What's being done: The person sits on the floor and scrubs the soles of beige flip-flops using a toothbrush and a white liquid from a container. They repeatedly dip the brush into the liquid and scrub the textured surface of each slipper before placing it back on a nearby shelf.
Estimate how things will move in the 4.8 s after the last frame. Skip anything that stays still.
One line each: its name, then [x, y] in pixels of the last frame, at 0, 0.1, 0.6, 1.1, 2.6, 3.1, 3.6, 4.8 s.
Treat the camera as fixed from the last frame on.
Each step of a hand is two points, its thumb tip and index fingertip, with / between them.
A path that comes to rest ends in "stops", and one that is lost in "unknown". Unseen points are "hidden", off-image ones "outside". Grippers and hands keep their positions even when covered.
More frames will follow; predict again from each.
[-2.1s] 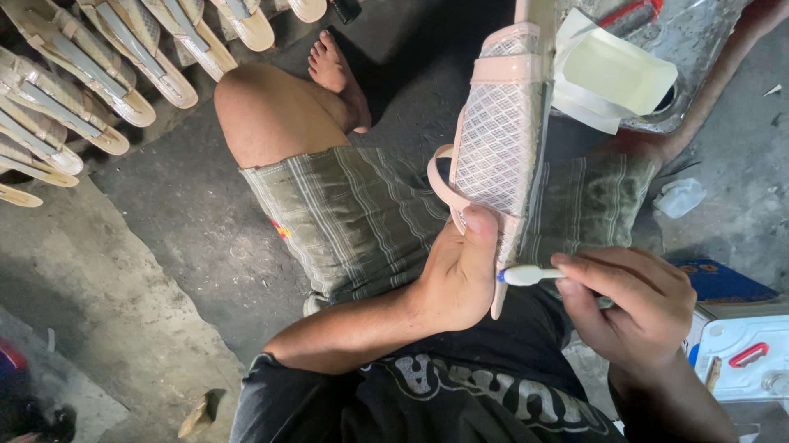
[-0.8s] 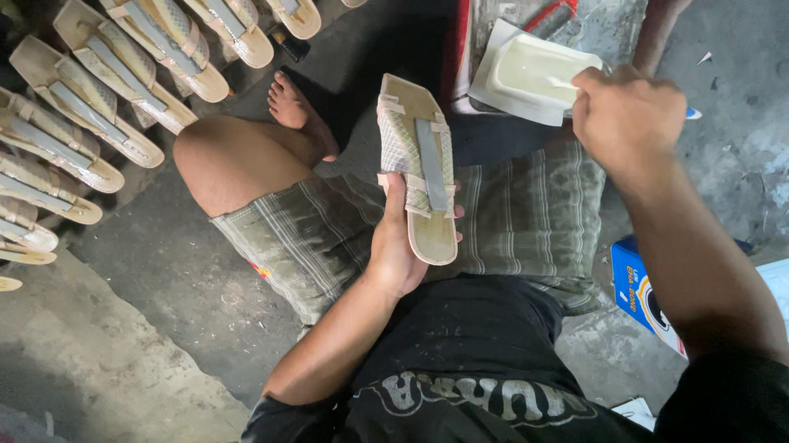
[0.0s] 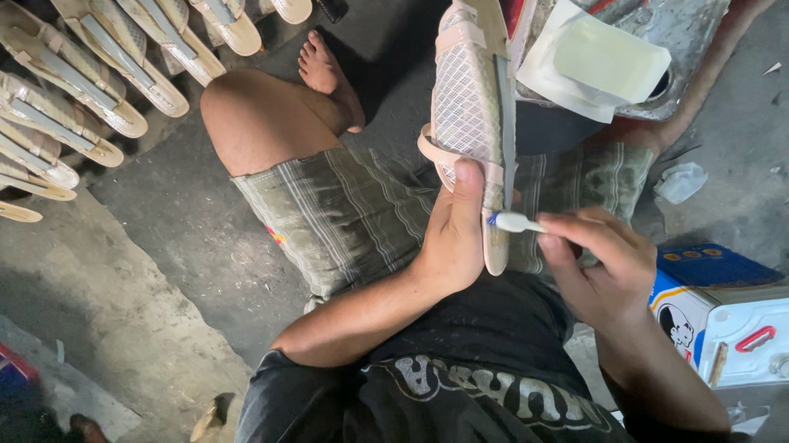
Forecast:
white and blue toothbrush: [533, 225] [528, 247] [526, 252] [537, 296] [594, 178] [548, 230] [563, 232] [699, 275]
beige mesh-strap sandal: [477, 129] [475, 124] [498, 136] [490, 153] [491, 168] [516, 180] [533, 214] [541, 281]
left hand: [459, 169]/[508, 180] [454, 164]/[506, 178] [462, 155]/[523, 184] [453, 153]/[521, 167] [490, 210]/[484, 205] [512, 232]/[511, 211] [530, 270]/[519, 180] [516, 285]/[520, 195]
right hand: [543, 230]/[547, 218] [540, 244]/[543, 234] [535, 248]/[542, 239] [507, 273]/[542, 250] [610, 200]/[607, 172] [559, 239]/[564, 223] [573, 233]/[585, 222] [695, 266]/[691, 238]

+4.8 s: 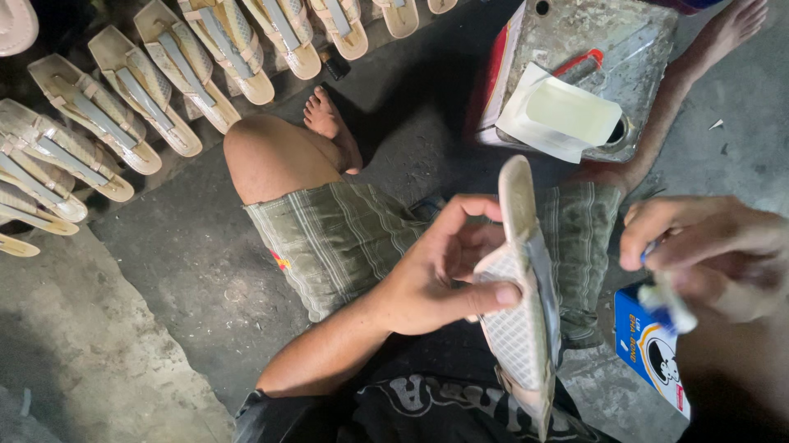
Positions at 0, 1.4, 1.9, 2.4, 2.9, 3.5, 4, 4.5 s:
white and blue toothbrush: [660, 283] [547, 254] [549, 263] [575, 159] [608, 140] [530, 220] [525, 268] [526, 298]
beige mesh-strap sandal: [524, 295] [501, 272] [506, 275] [503, 287] [450, 232] [490, 239] [483, 218] [479, 209]
left hand: [501, 299]/[501, 219] [487, 261]/[503, 248] [481, 256]/[503, 228] [479, 250]/[498, 230] [428, 188]/[445, 193] [476, 209]/[485, 194] [464, 184]/[477, 173] [458, 173]/[473, 163]
right hand: [657, 276]/[648, 250] [561, 249]/[562, 237] [562, 261]/[565, 247] [596, 176]/[598, 162] [625, 151]/[628, 142] [542, 230]/[546, 219] [532, 267]/[539, 257] [536, 287]/[541, 278]

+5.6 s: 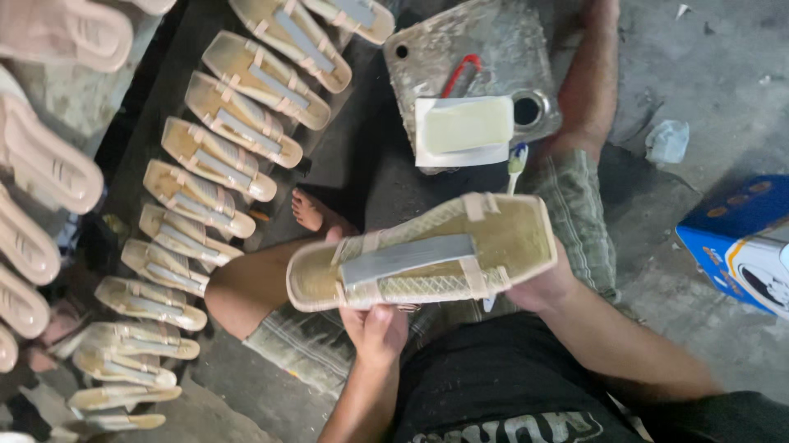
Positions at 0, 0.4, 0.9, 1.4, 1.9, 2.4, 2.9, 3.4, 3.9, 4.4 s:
white and blue toothbrush: [512, 185] [546, 155] [572, 160] [565, 179] [505, 210] [518, 191] [519, 204] [516, 208] stops
beige mesh-strap sandal: [422, 256] [441, 252] [484, 235] [444, 247] outside outside outside outside outside outside
left hand: [382, 309]/[342, 241] [448, 315]/[364, 225] [433, 299]/[428, 216] [419, 299]/[365, 230] [7, 372]/outside outside outside outside outside outside
right hand: [516, 219]/[484, 213] [522, 213]/[492, 180] [545, 225]/[539, 204] [534, 221]/[529, 215] [476, 217]/[472, 208] [477, 203]/[458, 189] [481, 210]/[494, 215] [479, 210]/[490, 219] [481, 207]/[495, 223] [482, 212]/[489, 216]

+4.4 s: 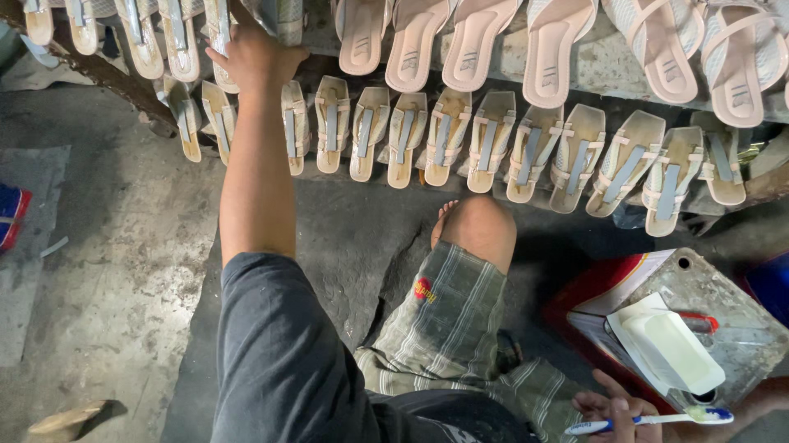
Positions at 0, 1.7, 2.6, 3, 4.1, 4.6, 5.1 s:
white and blue toothbrush: [653, 420] [645, 417] [672, 432] [654, 426] [618, 440] [713, 374] [730, 397]
beige mesh-strap sandal: [277, 17] [294, 9] [316, 13] hidden hidden hidden hidden
beige mesh-strap sandal: [361, 31] [361, 31] [361, 31] [263, 55] [463, 307] [496, 369] [523, 333]
left hand: [302, 53]/outside [315, 16]/outside [353, 85]/[373, 98] [308, 70]/[297, 65] [553, 284]/[536, 273] [562, 326]/[559, 314] [594, 381]/[585, 302]
right hand: [626, 395]/[626, 403] [616, 396]/[617, 408] [635, 411]/[643, 419] [618, 408]/[625, 417] outside [718, 396]/[733, 392] [745, 419]/[744, 411]

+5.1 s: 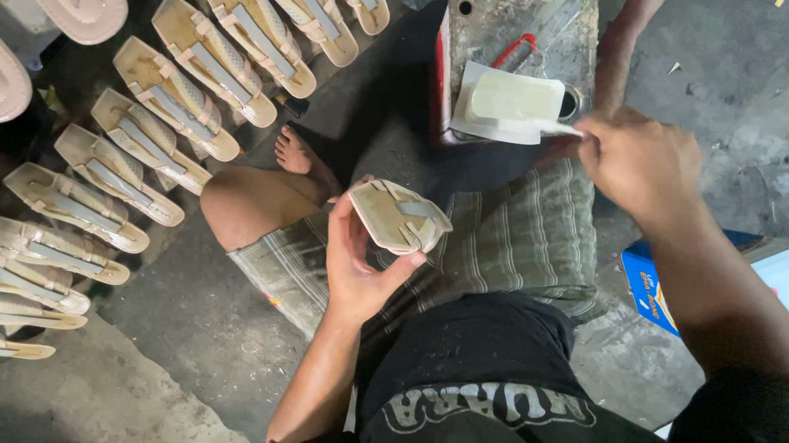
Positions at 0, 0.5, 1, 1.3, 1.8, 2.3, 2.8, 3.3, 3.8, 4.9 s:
white and blue toothbrush: [565, 128] [499, 241] [510, 262] [502, 260] [516, 283] [525, 263] [531, 279] [551, 130] [554, 132] [511, 236]
beige mesh-strap sandal: [398, 217] [450, 208] [456, 214] [458, 219] [474, 245] [485, 263] [498, 303] [460, 271] [436, 267] [481, 306]
left hand: [423, 258]/[365, 189] [476, 265]/[453, 238] [484, 271]/[456, 239] [484, 273]/[456, 239] [491, 299]/[458, 222] [493, 326]/[468, 223] [486, 340]/[486, 226] [402, 217]/[455, 212] [388, 217]/[432, 211] [457, 268]/[464, 204]
right hand: [586, 139]/[582, 130] [519, 254]/[512, 239] [523, 266]/[522, 252] [515, 267]/[517, 256] [525, 283]/[529, 272] [537, 260]/[544, 249] [548, 265]/[550, 260] [566, 144]/[567, 127] [574, 142]/[572, 132] [524, 236]/[527, 225]

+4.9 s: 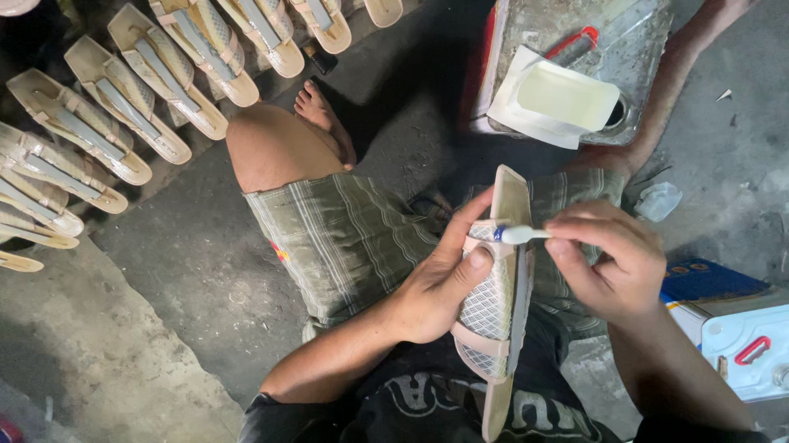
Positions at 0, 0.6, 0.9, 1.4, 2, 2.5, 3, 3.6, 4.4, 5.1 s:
white and blue toothbrush: [538, 234] [546, 246] [519, 289] [511, 282] [560, 246] [583, 108] [604, 165] [556, 195] [529, 256] [536, 247]
beige mesh-strap sandal: [497, 299] [501, 309] [473, 266] [450, 237] [452, 147] [426, 175] [453, 186] [504, 219] [483, 178] [481, 176]
left hand: [485, 256]/[497, 193] [491, 263]/[505, 198] [431, 220]/[446, 160] [399, 192]/[420, 139] [429, 243]/[480, 196] [400, 205]/[457, 198] [415, 201]/[469, 214] [469, 246]/[504, 272] [452, 234]/[499, 258] [457, 241]/[499, 257]
right hand: [550, 236]/[557, 225] [565, 241]/[568, 230] [533, 287]/[533, 273] [534, 286]/[532, 270] [500, 271]/[498, 249] [596, 124]/[599, 118] [628, 181]/[627, 164] [572, 201]/[577, 191] [545, 249]/[553, 242] [557, 245]/[558, 236]

